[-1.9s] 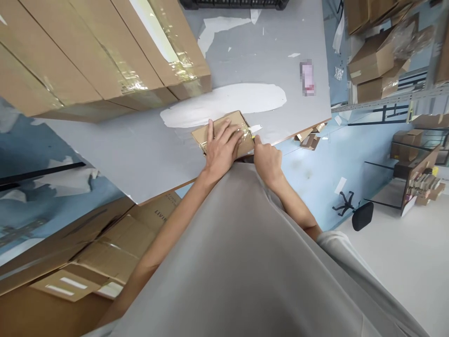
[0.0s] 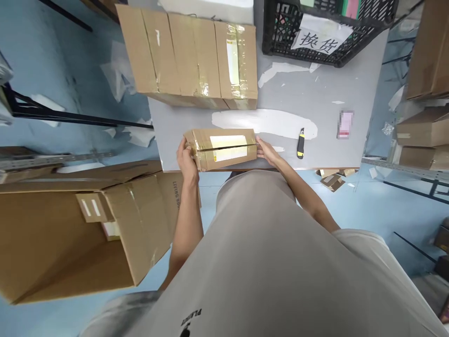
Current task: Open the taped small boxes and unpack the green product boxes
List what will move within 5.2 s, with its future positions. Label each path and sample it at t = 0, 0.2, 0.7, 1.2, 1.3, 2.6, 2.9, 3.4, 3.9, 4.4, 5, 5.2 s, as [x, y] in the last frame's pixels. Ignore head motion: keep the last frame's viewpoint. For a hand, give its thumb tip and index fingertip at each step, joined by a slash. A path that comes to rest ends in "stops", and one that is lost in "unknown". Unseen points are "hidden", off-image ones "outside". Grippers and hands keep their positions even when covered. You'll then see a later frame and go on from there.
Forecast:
small taped cardboard box: [222, 149] [243, 145] [256, 144] [255, 143] [255, 143] [257, 143] [258, 140] [258, 140] [257, 145] [262, 140] [266, 139] [265, 144]
green product box: hidden hidden [258, 136] [257, 143] [257, 143] [262, 145] [263, 144] [263, 143] [263, 147] [266, 144] [272, 143] [271, 145]
right hand: [255, 132]/[248, 140] [271, 133]/[265, 138] [284, 131]/[281, 131] [268, 132]/[276, 118] [266, 132]/[274, 117] [287, 139]/[290, 135] [288, 141]/[289, 137] [283, 142]/[283, 139] [286, 142]/[283, 145] [294, 142]/[290, 144] [292, 143]/[296, 130] [291, 148]/[284, 142]

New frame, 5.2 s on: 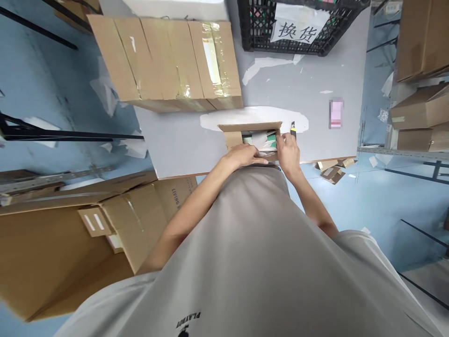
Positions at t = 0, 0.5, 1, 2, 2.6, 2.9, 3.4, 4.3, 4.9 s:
green product box: [261, 141] [251, 141] [251, 142] [258, 142] [256, 142] [257, 143] [255, 142] [256, 141] [248, 137]
left hand: [265, 159]/[257, 159] [246, 163]/[241, 155] [238, 161]/[232, 151] [248, 140]/[249, 136] [247, 140]/[248, 132] [249, 146]/[253, 138] [250, 151]/[252, 143] [244, 153]/[246, 136] [241, 161]/[238, 139]
right hand: [281, 143]/[274, 137] [267, 150]/[263, 143] [263, 152]/[264, 138] [270, 143]/[268, 140] [267, 140]/[265, 136] [268, 143]/[264, 137] [266, 145]/[259, 136] [272, 143]/[263, 129] [266, 130]/[267, 121]

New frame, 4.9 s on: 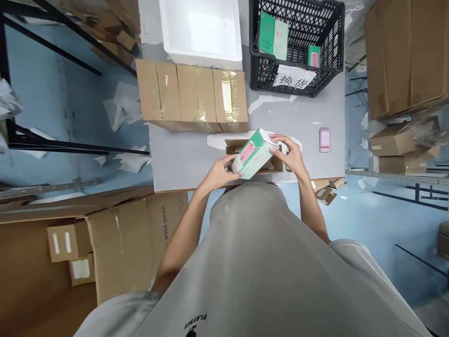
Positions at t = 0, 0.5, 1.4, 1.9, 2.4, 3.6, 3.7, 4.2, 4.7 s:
green product box: [253, 154] [249, 145] [236, 142] [234, 149] [240, 147] [266, 145] [268, 145] [266, 142] [257, 137]
left hand: [244, 175]/[242, 157] [248, 169]/[235, 152] [221, 159]/[228, 157] [213, 162]/[231, 164] [228, 170]/[227, 163] [254, 166]/[263, 161] [256, 165]/[261, 158] [253, 164]/[250, 154] [243, 158]/[249, 153]
right hand: [269, 149]/[269, 142] [250, 145]/[257, 130] [225, 115]/[236, 115] [240, 128]/[244, 123] [239, 124]/[246, 120] [275, 123]/[270, 117] [273, 122]/[270, 117] [267, 120]/[269, 117] [271, 119]/[268, 112]

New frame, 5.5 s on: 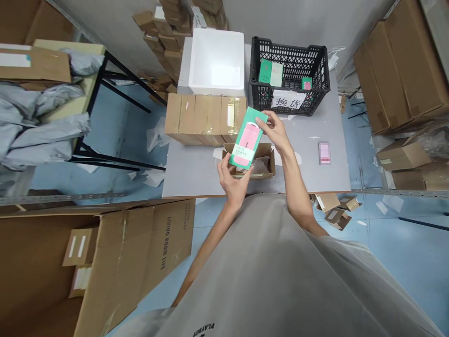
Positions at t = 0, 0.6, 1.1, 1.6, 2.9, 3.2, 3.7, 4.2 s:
green product box: [248, 139] [240, 165] [256, 146] [256, 142] [258, 140] [253, 137] [247, 136] [250, 141]
left hand: [253, 167]/[228, 154] [221, 145]/[237, 145] [235, 158]/[238, 152] [246, 137]/[235, 127] [260, 167]/[248, 153] [256, 165]/[240, 148] [244, 161]/[238, 152] [236, 157]/[252, 158]
right hand: [251, 114]/[253, 116] [238, 183]/[235, 179] [255, 147]/[259, 139] [264, 127]/[258, 139] [269, 125]/[263, 118] [257, 131]/[264, 116] [261, 128]/[265, 114] [260, 126]/[261, 114]

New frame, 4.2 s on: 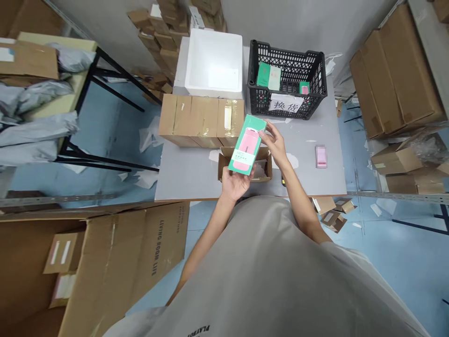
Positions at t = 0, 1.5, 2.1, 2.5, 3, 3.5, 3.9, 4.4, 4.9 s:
small taped cardboard box: [246, 166] [246, 166] [246, 166] [246, 166] [246, 166] [244, 164] [243, 187] [276, 212] [316, 215]
green product box: [248, 145] [229, 65] [222, 74] [230, 85] stops
left hand: [233, 161]/[250, 162] [226, 78]/[222, 76] [221, 86]/[223, 88] [225, 94]/[225, 89] [202, 150]/[197, 147] [225, 164]/[229, 165] [221, 199]/[228, 197] [254, 226]/[259, 224] [320, 217]/[315, 219]
right hand: [258, 130]/[259, 118] [223, 70]/[226, 77] [219, 83]/[224, 88] [228, 92]/[226, 93] [278, 142]/[277, 144] [271, 167]/[273, 169] [272, 191]/[276, 193] [305, 228]/[307, 228] [351, 237]/[353, 240]

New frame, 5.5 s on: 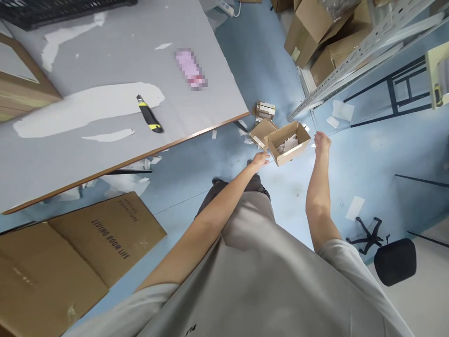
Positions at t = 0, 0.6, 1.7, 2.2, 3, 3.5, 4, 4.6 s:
small taped cardboard box: [288, 143] [281, 156] stops
small taped cardboard box: outside outside outside outside outside outside outside [31, 154]
left hand: [272, 148]/[271, 154] [203, 166]/[210, 165] outside outside outside outside [17, 193]/outside [54, 185]/outside
right hand: [317, 131]/[317, 134] [237, 137]/[243, 138] outside outside outside outside outside/[12, 135] [52, 148]/[91, 148]

